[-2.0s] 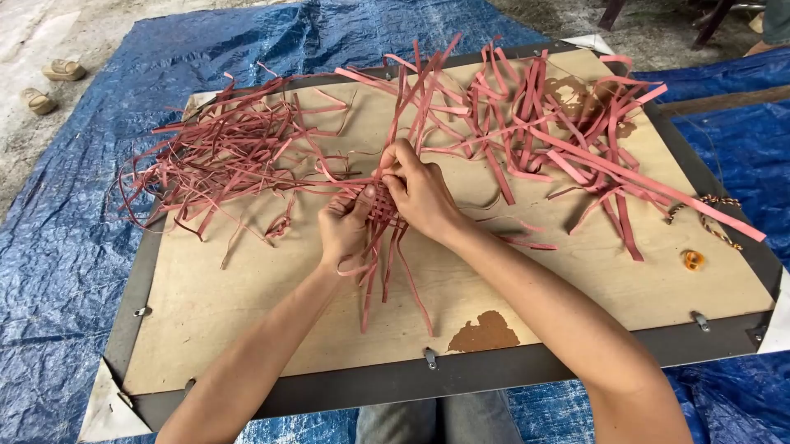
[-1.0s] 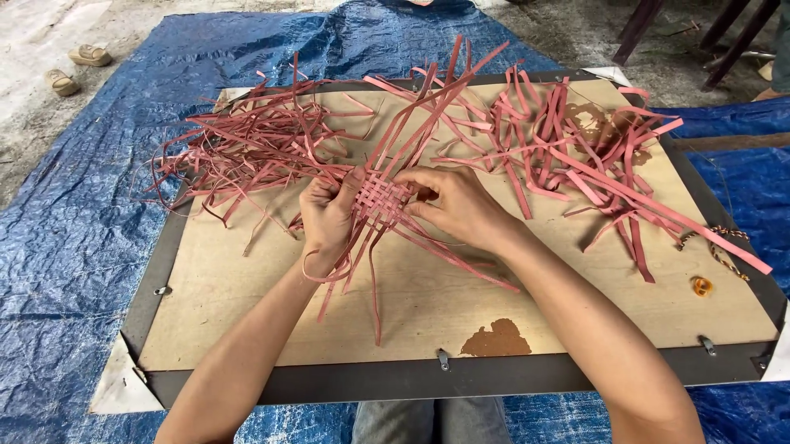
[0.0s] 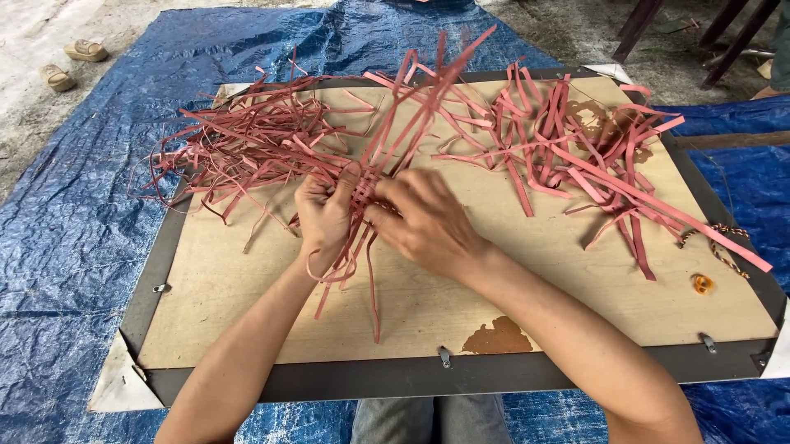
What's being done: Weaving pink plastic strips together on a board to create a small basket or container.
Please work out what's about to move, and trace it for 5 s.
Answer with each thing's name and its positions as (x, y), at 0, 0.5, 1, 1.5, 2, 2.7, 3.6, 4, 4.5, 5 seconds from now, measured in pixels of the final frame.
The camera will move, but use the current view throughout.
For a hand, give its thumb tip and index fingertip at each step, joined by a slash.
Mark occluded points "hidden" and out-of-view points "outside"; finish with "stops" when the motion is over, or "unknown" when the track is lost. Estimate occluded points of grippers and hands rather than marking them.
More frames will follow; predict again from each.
pink woven basket piece with loose strip ends: (368, 195) (375, 198) (392, 215) (398, 225) (390, 218) (390, 218) (391, 224) (399, 227) (396, 225) (400, 231)
left hand: (349, 170)/(347, 184) (357, 177)/(356, 179) (379, 184)/(378, 193) (403, 186)/(381, 223) (374, 183)/(371, 203) (367, 175)/(385, 189) (384, 186)/(380, 213) (403, 196)/(382, 225) (390, 192)/(384, 204) (394, 211)/(393, 204)
right hand: (377, 214)/(369, 205) (377, 235)/(369, 234) (401, 185)/(386, 173) (409, 181)/(402, 185) (398, 177)/(391, 173) (403, 193)/(396, 200) (398, 198)/(384, 181) (408, 200)/(395, 183) (408, 198)/(397, 190) (414, 201)/(403, 199)

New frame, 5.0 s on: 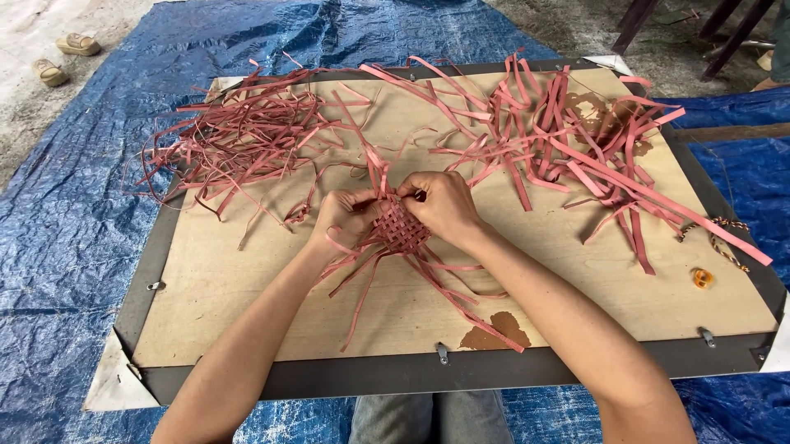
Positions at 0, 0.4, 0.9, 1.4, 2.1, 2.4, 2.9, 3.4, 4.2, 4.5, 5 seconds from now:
left hand: (393, 207)/(392, 200) (383, 212)/(380, 210) (391, 208)/(378, 202) (385, 200)/(375, 204) (379, 217)/(372, 204) (378, 216)/(365, 209) (377, 212)/(376, 201) (381, 212)/(369, 222) (392, 206)/(388, 202) (390, 207)/(382, 214) (377, 207)/(377, 202)
right hand: (413, 197)/(401, 195) (403, 203)/(396, 200) (402, 198)/(400, 196) (399, 197)/(394, 197) (382, 210)/(382, 194) (378, 211)/(380, 198) (379, 205)/(380, 194) (380, 205)/(381, 183) (388, 197)/(389, 193) (382, 201)/(387, 192) (383, 207)/(385, 197)

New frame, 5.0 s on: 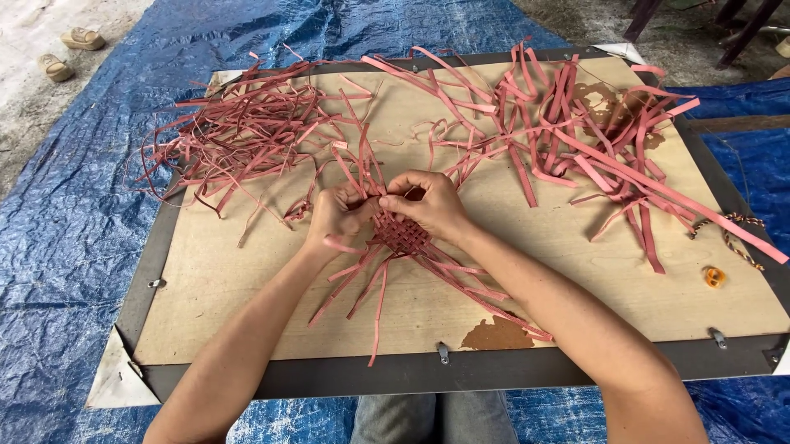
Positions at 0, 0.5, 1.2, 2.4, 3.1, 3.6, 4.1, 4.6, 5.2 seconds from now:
left hand: (380, 203)/(380, 198) (379, 208)/(377, 209) (384, 214)/(378, 217) (377, 211)/(375, 195) (383, 228)/(374, 195) (372, 217)/(376, 198) (376, 217)/(378, 206) (379, 211)/(354, 190) (365, 219)/(366, 208)
right hand: (386, 203)/(389, 193) (392, 199)/(392, 199) (395, 199)/(400, 195) (385, 201)/(382, 199) (385, 193)/(384, 198) (386, 191)/(383, 198) (387, 196)/(379, 191) (387, 203)/(378, 199) (400, 187)/(394, 179)

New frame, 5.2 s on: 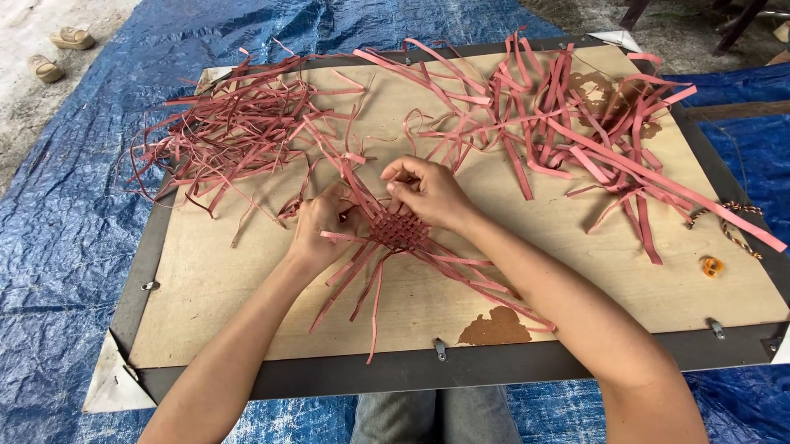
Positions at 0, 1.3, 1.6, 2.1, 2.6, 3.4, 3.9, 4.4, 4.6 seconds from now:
pink woven basket piece with loose strip ends: (399, 229) (398, 213) (393, 215) (390, 217) (396, 234) (403, 227) (400, 222) (410, 232) (409, 229)
left hand: (357, 217)/(357, 205) (366, 214)/(370, 214) (370, 215)/(367, 205) (361, 222)/(367, 212) (368, 231)/(377, 221) (376, 220)/(375, 222) (366, 219)/(370, 219) (376, 231)/(380, 230) (376, 231)/(379, 226)
right hand: (392, 183)/(385, 175) (404, 195)/(401, 191) (416, 200)/(414, 195) (414, 226)/(420, 211) (391, 222)/(394, 203) (401, 209)/(402, 191) (404, 199)/(384, 176) (402, 207)/(402, 201) (405, 205)/(408, 207)

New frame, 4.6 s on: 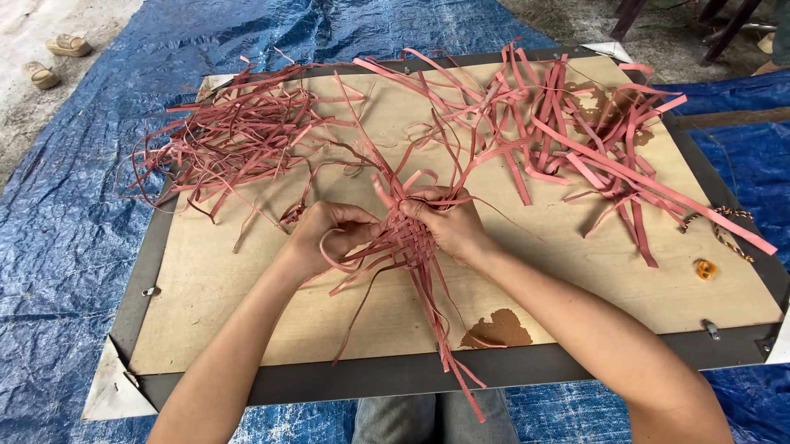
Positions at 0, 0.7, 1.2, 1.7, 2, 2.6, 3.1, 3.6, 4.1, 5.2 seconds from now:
pink woven basket piece with loose strip ends: (407, 233) (459, 175) (427, 198) (413, 204) (395, 206) (380, 224) (378, 242) (387, 250) (384, 240) (386, 239)
left hand: (375, 236)/(378, 231) (354, 210)/(355, 178) (419, 171)/(418, 177) (405, 175)/(401, 185) (384, 178)/(370, 192) (375, 191)/(367, 191) (382, 211)/(374, 211) (397, 225)/(389, 219) (387, 218)/(372, 225) (392, 216)/(384, 213)
right hand: (404, 210)/(407, 211) (471, 141)/(476, 133) (439, 169)/(441, 160) (427, 180)/(428, 170) (410, 229)/(408, 178) (394, 206)/(408, 199) (410, 199)/(403, 197) (406, 222)/(398, 213) (406, 212)/(398, 198) (402, 207)/(399, 195)

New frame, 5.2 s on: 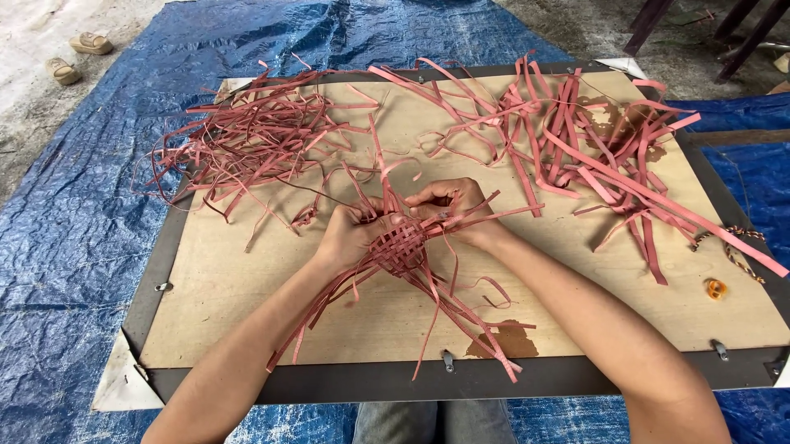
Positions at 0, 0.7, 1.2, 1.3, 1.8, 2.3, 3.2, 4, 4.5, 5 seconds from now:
right hand: (414, 213)/(411, 201) (412, 227)/(409, 215) (409, 226)/(410, 220) (415, 223)/(412, 221) (408, 217)/(402, 205) (401, 236)/(399, 216) (405, 219)/(403, 210) (406, 227)/(406, 211) (410, 223)/(412, 217) (409, 220)/(414, 221)

